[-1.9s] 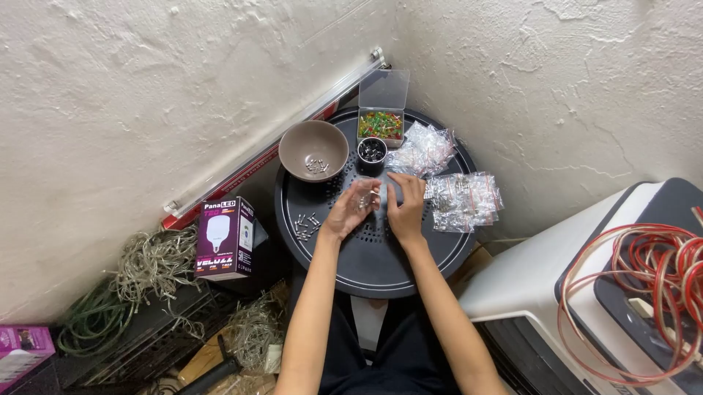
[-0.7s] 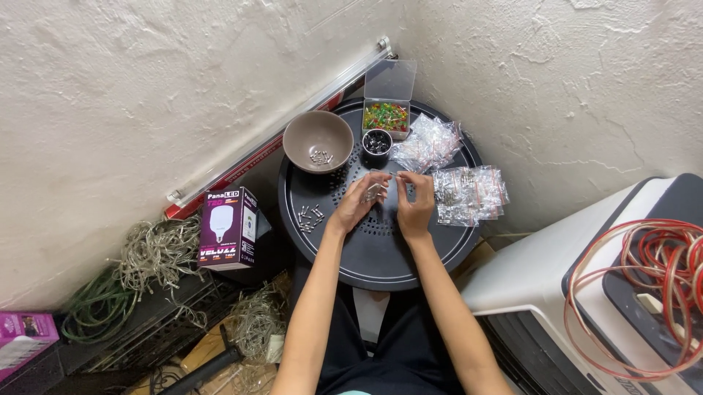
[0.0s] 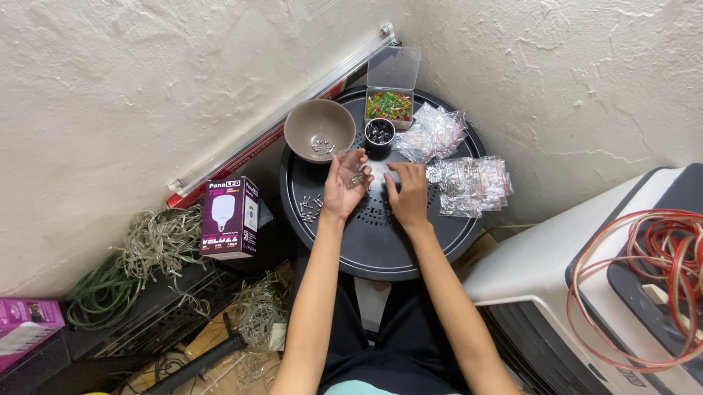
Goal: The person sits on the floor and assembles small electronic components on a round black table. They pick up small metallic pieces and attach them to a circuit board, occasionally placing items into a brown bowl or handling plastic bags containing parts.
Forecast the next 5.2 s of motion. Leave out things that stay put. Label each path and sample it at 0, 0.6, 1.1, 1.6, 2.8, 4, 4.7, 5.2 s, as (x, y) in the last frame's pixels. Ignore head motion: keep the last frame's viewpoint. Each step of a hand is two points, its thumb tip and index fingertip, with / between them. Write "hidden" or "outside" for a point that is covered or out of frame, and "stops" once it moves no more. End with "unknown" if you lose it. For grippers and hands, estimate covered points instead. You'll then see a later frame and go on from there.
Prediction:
small clear zip bag of fuses: (354, 172) (354, 174) (384, 183) (387, 184) (387, 173) (386, 159) (382, 162) (383, 164)
left hand: (333, 153)/(363, 149) (332, 156)/(363, 151) (376, 166)/(395, 170) (378, 169)/(395, 173) (396, 178)/(405, 168) (385, 164)/(388, 160) (379, 161)/(384, 163) (380, 162)/(383, 166)
right hand: (384, 172)/(387, 161) (377, 183)/(376, 182) (399, 167)/(403, 165) (396, 168)/(396, 165) (403, 160)/(402, 166) (386, 167)/(389, 166) (390, 166)/(389, 164) (393, 165)/(389, 161)

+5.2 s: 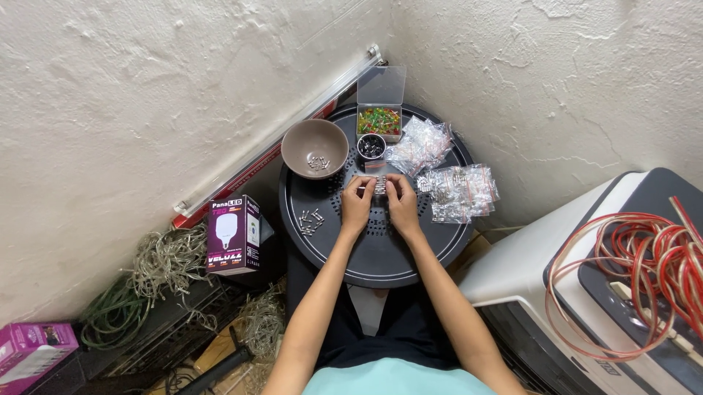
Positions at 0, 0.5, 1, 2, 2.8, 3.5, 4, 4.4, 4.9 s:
small clear zip bag of fuses: (378, 180) (376, 189) (378, 194) (379, 191) (406, 183) (482, 186) hidden hidden hidden
left hand: (376, 179)/(378, 182) (380, 182)/(380, 179) (375, 180)/(380, 181) (378, 181)/(381, 182) (407, 187)/(402, 175) (441, 205)/(457, 182) (335, 198)/(331, 200) (290, 209)/(291, 212) (300, 209)/(296, 210)
right hand: (387, 181)/(383, 177) (380, 186)/(381, 182) (380, 184)/(382, 182) (383, 183)/(385, 183) (423, 177)/(420, 180) (475, 186)/(490, 182) (349, 192)/(344, 189) (313, 212)/(310, 209) (314, 210)/(313, 207)

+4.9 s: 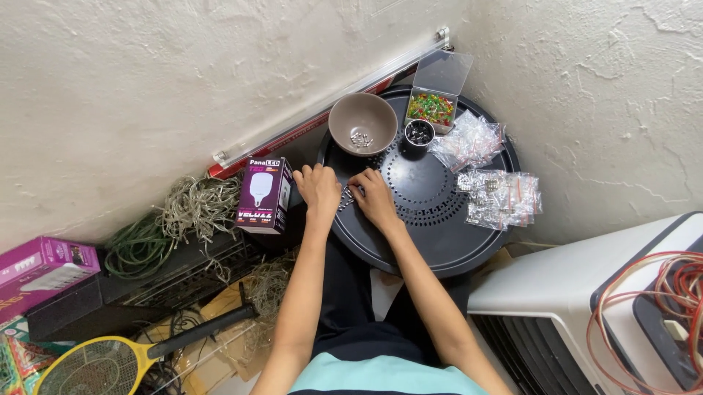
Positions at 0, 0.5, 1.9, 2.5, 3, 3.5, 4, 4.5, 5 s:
row of small glass fuses: hidden hidden hidden (395, 183) (426, 177) (426, 177) (418, 179) (427, 180) (426, 180)
left hand: (336, 185)/(332, 185) (370, 179)/(362, 181) (430, 186)/(427, 181) (363, 179)/(365, 178) (338, 189)/(338, 192) (373, 180)/(369, 184) (411, 177)/(408, 180) (422, 187)/(421, 174) (426, 186)/(428, 175)
right hand: (351, 189)/(351, 186) (377, 186)/(382, 186) (430, 185)/(430, 174) (395, 183)/(392, 179) (352, 192)/(350, 191) (390, 186)/(388, 183) (421, 185)/(421, 178) (433, 186)/(433, 175) (431, 186)/(430, 174)

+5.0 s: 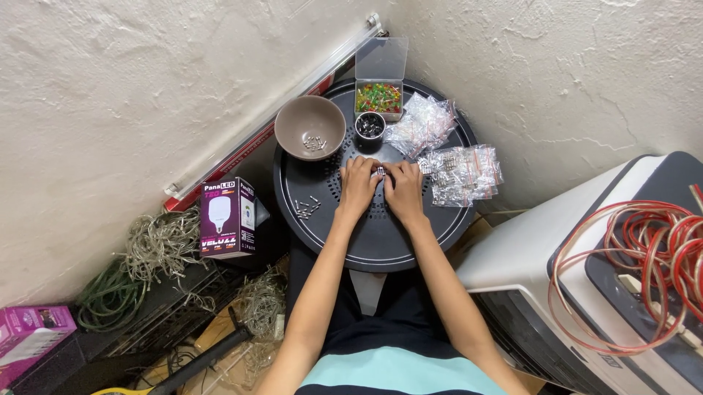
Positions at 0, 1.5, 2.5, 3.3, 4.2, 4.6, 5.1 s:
left hand: (382, 178)/(380, 167) (299, 205)/(299, 202) (353, 175)/(360, 166) (377, 179)/(373, 167) (376, 178)/(373, 169) (377, 178)/(375, 166) (379, 178)/(379, 167)
right hand: (386, 178)/(382, 166) (315, 200)/(312, 203) (385, 172)/(375, 167) (386, 177)/(385, 166) stops

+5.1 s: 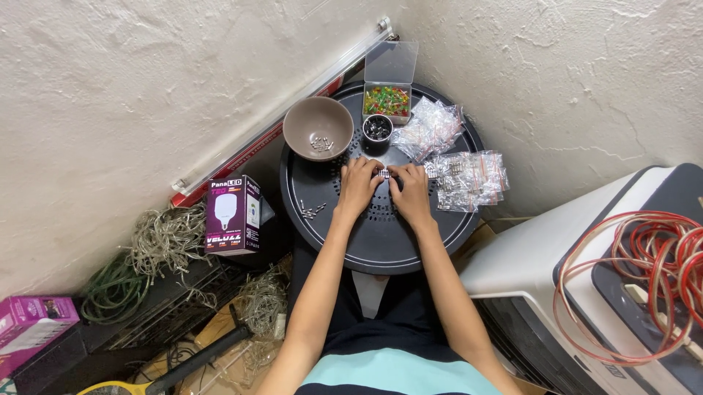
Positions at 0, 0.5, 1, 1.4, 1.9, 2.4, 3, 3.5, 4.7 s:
left hand: (383, 181)/(383, 170) (382, 181)/(381, 171) (384, 182)/(382, 173) (385, 182)/(383, 171) (373, 185)/(371, 172) (292, 197)/(290, 198) (310, 195)/(306, 198) (363, 183)/(357, 184) (381, 184)/(377, 170)
right hand: (390, 181)/(388, 169) (390, 180)/(390, 170) (390, 180)/(387, 171) (390, 180)/(390, 167) (389, 179)/(389, 166) (354, 182)/(349, 174) (325, 197)/(325, 197) (378, 172)/(378, 172) (393, 181)/(391, 169)

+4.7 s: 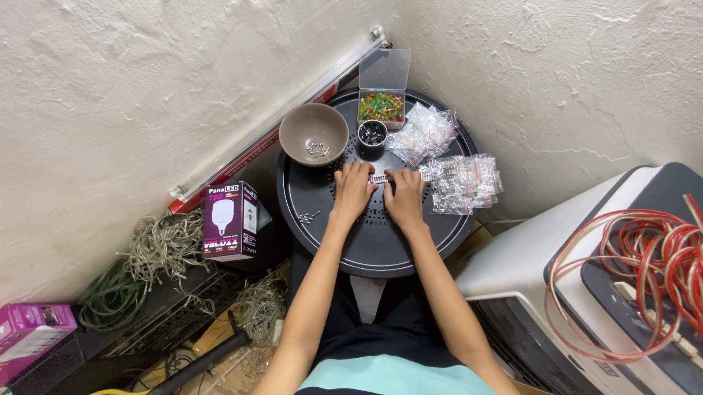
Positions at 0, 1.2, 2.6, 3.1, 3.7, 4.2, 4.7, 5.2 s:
left hand: (376, 187)/(372, 174) (310, 199)/(307, 199) (363, 187)/(359, 180) (374, 183)/(370, 169) (376, 181)/(375, 171) (377, 182)/(374, 171) (394, 155)/(392, 154) (409, 134)/(413, 131)
right hand: (387, 185)/(385, 173) (332, 201)/(328, 197) (391, 177)/(395, 164) (395, 186)/(394, 167) (392, 181)/(389, 171) (392, 181)/(390, 170) (406, 172)/(403, 159) (418, 156)/(428, 139)

